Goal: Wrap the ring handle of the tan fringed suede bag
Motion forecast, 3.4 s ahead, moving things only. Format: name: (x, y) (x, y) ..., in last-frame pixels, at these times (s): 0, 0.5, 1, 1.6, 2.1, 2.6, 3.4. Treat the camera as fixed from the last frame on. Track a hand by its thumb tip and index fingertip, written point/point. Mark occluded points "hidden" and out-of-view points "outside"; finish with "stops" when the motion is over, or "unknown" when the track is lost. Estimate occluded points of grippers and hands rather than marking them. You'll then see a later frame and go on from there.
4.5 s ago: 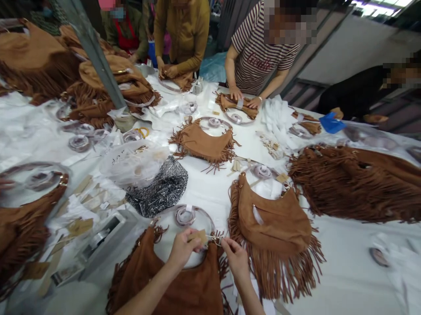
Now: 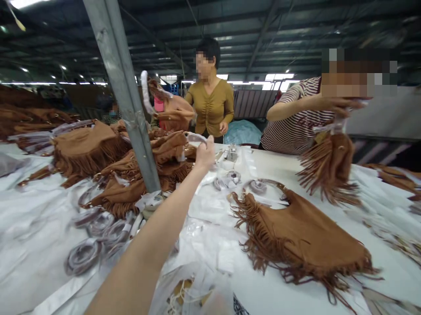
tan fringed suede bag with gold zipper: (168, 157) outside hidden hidden hidden hidden hidden

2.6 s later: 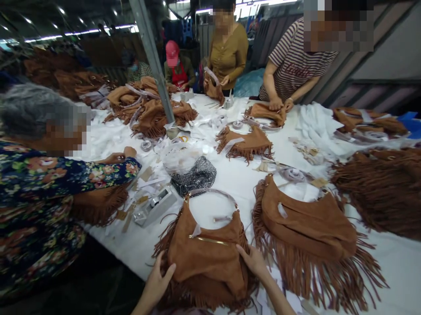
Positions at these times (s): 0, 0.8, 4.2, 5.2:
tan fringed suede bag with gold zipper: (205, 258) (196, 253) stops
right hand: (238, 244)/(240, 250) (245, 236)/(249, 232) (222, 230)/(221, 230) (223, 204)/(221, 204)

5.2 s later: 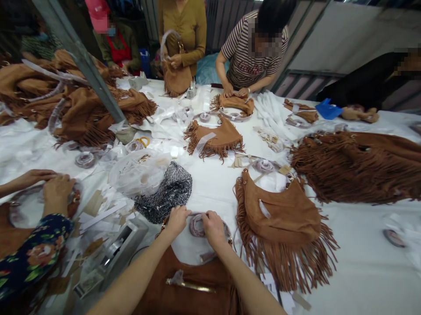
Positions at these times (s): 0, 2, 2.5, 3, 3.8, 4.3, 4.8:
brown cardboard strip: hidden hidden (271, 294) (260, 291) (237, 277) (224, 245) (216, 237)
left hand: (185, 214)/(190, 214) (120, 210)/(110, 210) unknown
right hand: (206, 218)/(204, 218) (200, 214)/(204, 207) (271, 275)/(265, 269) (269, 281)/(264, 275) (258, 310)/(252, 300) (230, 264)/(226, 274) (218, 249)/(215, 257)

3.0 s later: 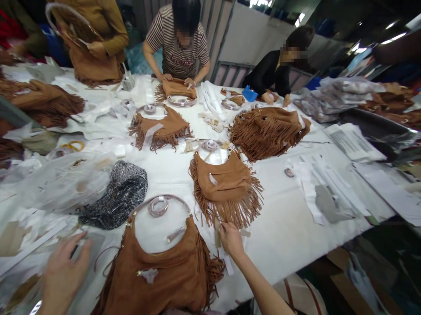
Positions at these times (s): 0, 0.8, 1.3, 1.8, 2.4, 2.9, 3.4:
brown cardboard strip: (218, 236) (193, 232) (182, 214) (175, 211) (167, 210) (166, 214) (173, 206)
right hand: (222, 226)/(220, 225) (209, 245)/(208, 243) (186, 225)/(187, 235) (176, 219)/(177, 227) (171, 218)/(169, 218) (166, 213)/(167, 218) (171, 216)/(173, 219)

